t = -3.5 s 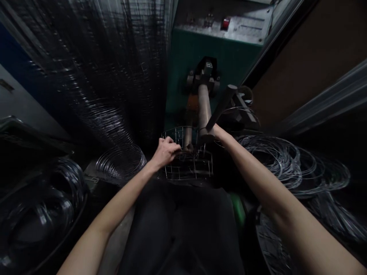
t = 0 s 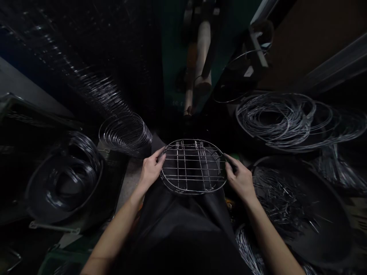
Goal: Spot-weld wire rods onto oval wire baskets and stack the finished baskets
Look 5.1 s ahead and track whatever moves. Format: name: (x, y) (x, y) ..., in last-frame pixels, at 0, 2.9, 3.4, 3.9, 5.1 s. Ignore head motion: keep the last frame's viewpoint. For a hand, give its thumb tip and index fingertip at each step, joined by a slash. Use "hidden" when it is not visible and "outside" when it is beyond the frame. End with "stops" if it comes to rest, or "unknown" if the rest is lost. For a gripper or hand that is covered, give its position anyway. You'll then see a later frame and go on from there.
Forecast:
oval wire basket: (193, 169) (197, 165) (192, 165) (177, 165) (189, 162)
oval wire frame with straight rods: (193, 165) (198, 161) (191, 163) (177, 162) (190, 160)
oval wire ring: hidden hidden hidden (175, 161) (189, 161)
left hand: (165, 155)/(165, 147) (86, 180)/(83, 189) unknown

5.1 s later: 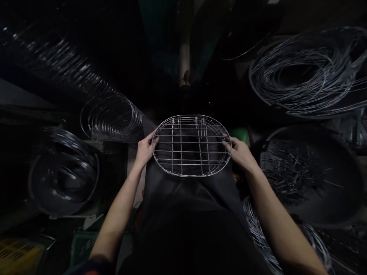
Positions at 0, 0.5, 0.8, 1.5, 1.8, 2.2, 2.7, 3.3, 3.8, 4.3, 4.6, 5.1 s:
oval wire basket: (192, 147) (191, 149) (192, 148) (181, 143) (181, 143) (181, 143) (195, 136) (194, 132) (196, 115) (196, 112) (197, 103) (195, 101)
oval wire frame with straight rods: (192, 145) (191, 149) (192, 148) (183, 142) (183, 142) hidden hidden hidden hidden hidden hidden hidden
oval wire ring: (192, 146) (191, 149) (192, 148) (182, 143) (182, 143) hidden hidden hidden hidden hidden hidden hidden
right hand: (222, 142)/(219, 134) (224, 140)/(222, 135) (225, 141)/(223, 134) (285, 153)/(278, 150) (279, 145)/(279, 145) (291, 143)/(289, 147) (241, 161)/(239, 159) (195, 147)/(190, 139) (202, 127)/(190, 120) (204, 126)/(191, 121) (203, 117)/(192, 112) (201, 115)/(190, 110)

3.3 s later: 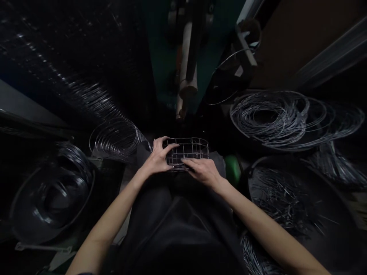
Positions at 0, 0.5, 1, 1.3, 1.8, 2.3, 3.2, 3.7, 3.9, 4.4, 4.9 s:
oval wire basket: (185, 154) (187, 139) (187, 137) (187, 131) (186, 129) (185, 129) (180, 122) (176, 125) (178, 140) (183, 138) (184, 132)
left hand: (176, 166)/(178, 145) (175, 151)/(176, 130) (177, 150)/(176, 128) (176, 144)/(177, 121) (176, 141)/(177, 119) (175, 139)/(176, 115) (173, 126)/(170, 99) (162, 135)/(143, 108) (167, 155)/(160, 128) (177, 151)/(176, 125) (176, 145)/(176, 120)
right hand: (185, 166)/(181, 160) (191, 150)/(182, 143) (192, 148)/(182, 144) (191, 142)/(183, 137) (190, 140)/(181, 135) (190, 135)/(181, 130) (194, 115)/(191, 114) (218, 174)/(214, 176) (208, 164)/(205, 157) (188, 148)/(181, 140) (189, 141)/(180, 134)

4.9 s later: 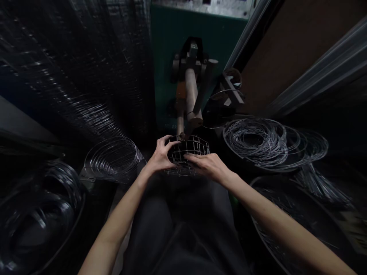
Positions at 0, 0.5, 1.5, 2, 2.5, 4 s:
oval wire basket: (187, 154) (186, 153) hidden hidden (192, 166) (184, 159)
right hand: (192, 163)/(183, 156) (191, 155)/(183, 149) (271, 185)/(266, 183) (271, 205)/(267, 199) unknown

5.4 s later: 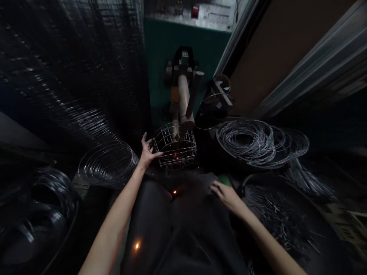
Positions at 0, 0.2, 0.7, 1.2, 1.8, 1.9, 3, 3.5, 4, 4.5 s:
oval wire basket: (175, 145) (173, 156) (174, 165) (176, 158) (176, 157) (176, 155) hidden hidden (180, 169) (184, 170)
left hand: (162, 154)/(145, 135) (164, 164)/(150, 139) (176, 177)/(174, 157) (178, 168)/(175, 150) (176, 163)/(173, 143) (176, 159)/(173, 139) unknown
right hand: (213, 185)/(208, 188) (214, 189)/(210, 187) (180, 175)/(176, 167) (184, 167)/(179, 162) (183, 162)/(178, 156) (183, 158)/(179, 152) (257, 187)/(255, 186) (264, 197)/(263, 196) (253, 191)/(251, 195) (185, 178)/(183, 173)

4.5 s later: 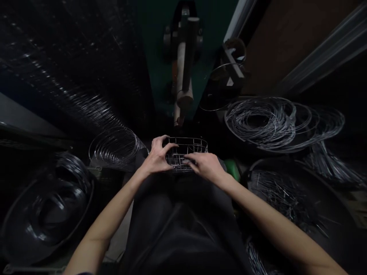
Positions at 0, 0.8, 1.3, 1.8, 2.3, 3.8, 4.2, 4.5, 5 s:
oval wire basket: (183, 154) (185, 144) (184, 145) (183, 139) (180, 135) (174, 136) (173, 133) (175, 130) (173, 130)
left hand: (177, 166)/(177, 146) (176, 157)/(175, 135) (176, 157)/(175, 136) (175, 149)/(175, 127) (173, 141)/(173, 120) (164, 123)/(164, 114) (163, 120)/(165, 113) (164, 116)/(164, 109) (164, 114)/(163, 105)
right hand: (184, 161)/(183, 156) (190, 153)/(182, 150) (191, 153)/(182, 151) (191, 146)/(181, 142) (185, 137)/(179, 134) (187, 132)/(186, 131) (186, 131)/(185, 131) (186, 125)/(185, 126) (185, 123)/(184, 124)

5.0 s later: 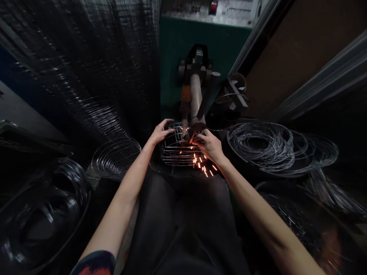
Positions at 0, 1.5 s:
oval wire basket: (181, 145) (188, 164)
left hand: (174, 129)/(173, 121) (181, 175)/(183, 156)
right hand: (193, 139)/(192, 140) (185, 171)/(184, 167)

